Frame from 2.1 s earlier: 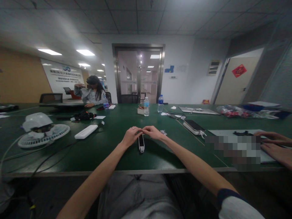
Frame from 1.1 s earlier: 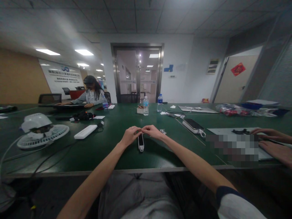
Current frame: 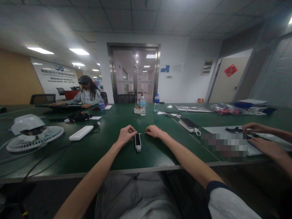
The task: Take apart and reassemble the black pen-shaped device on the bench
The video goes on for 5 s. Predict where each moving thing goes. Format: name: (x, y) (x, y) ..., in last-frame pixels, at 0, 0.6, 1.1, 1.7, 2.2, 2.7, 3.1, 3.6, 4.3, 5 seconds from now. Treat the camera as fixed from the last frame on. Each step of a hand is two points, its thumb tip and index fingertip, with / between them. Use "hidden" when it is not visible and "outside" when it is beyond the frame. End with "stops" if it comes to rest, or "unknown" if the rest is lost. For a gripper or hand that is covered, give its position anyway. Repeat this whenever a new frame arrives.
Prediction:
right hand: (147, 133)/(146, 133) (148, 133)/(148, 133) (147, 133)/(148, 133) (148, 130)/(149, 131) (141, 131)/(140, 133) (139, 131)/(139, 132) (139, 130)/(138, 132) (138, 132)/(138, 132) (138, 131)/(137, 132) (139, 131)/(137, 129)

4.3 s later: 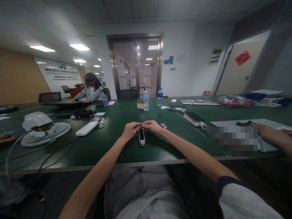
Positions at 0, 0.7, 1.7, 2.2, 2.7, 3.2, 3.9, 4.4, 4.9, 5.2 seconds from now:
left hand: (141, 127)/(142, 125) (140, 126)/(141, 124) (139, 127)/(140, 125) (141, 128)/(142, 126) (141, 128)/(141, 125) (139, 126)/(139, 124) (137, 131)/(136, 130) stops
right hand: (142, 126)/(140, 126) (143, 125)/(140, 124) (152, 125)/(152, 126) (143, 125)/(142, 126) (141, 126)/(141, 127) (142, 125)/(139, 124) (146, 129)/(145, 130) stops

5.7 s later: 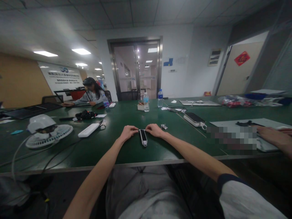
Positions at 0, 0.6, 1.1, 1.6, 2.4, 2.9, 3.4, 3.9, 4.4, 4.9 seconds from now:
small silver metal bracket: (163, 125) (163, 125) (163, 125) (163, 125) (163, 125) (163, 125) (162, 127) (149, 120) (136, 129) (134, 132)
left hand: (139, 132)/(139, 130) (139, 129)/(138, 131) (141, 131)/(141, 131) (139, 134)/(139, 129) (139, 132)/(138, 132) (139, 132)/(140, 131) (139, 132)/(139, 129) (137, 125)/(137, 125) (137, 126)/(136, 124) (136, 129)/(134, 128)
right hand: (146, 130)/(146, 131) (146, 130)/(146, 131) (146, 131)/(146, 132) (146, 130)/(146, 131) (147, 131)/(146, 131) (162, 119)/(163, 119) (162, 125)/(164, 125) (151, 120)/(150, 121) (144, 128)/(140, 125) (146, 130)/(145, 131)

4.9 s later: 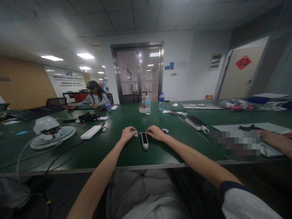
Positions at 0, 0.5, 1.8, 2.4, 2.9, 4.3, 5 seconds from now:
small silver metal bracket: (166, 130) (166, 130) (166, 130) (166, 130) (166, 130) (166, 130) (147, 133)
right hand: (148, 133)/(147, 133) (147, 131)/(147, 131) (148, 134)/(147, 133) (147, 134)/(146, 133) (144, 134)/(144, 133) (156, 135)/(155, 133) (149, 132)/(151, 133)

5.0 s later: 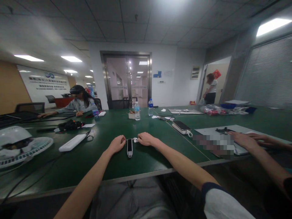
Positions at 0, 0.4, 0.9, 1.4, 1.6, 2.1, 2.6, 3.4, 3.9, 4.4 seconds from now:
right hand: (138, 139)/(140, 140) (137, 139)/(139, 141) (136, 140)/(135, 140) (137, 139)/(136, 140) (138, 139)/(137, 139) (137, 140)/(137, 139) (137, 141)/(136, 140) (137, 140)/(137, 140) (137, 140)/(135, 140) (152, 132)/(151, 132)

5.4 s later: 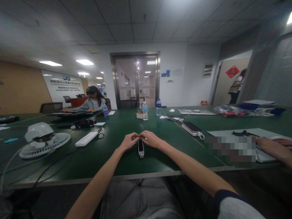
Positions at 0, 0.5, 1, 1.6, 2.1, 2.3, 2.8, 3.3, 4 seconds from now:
right hand: (141, 138)/(139, 137) (141, 137)/(140, 135) (149, 135)/(149, 136) (145, 140)/(146, 140) (145, 140)/(146, 141) (145, 140)/(146, 140) (145, 140)/(145, 141) (146, 138)/(146, 139) (154, 140)/(153, 140)

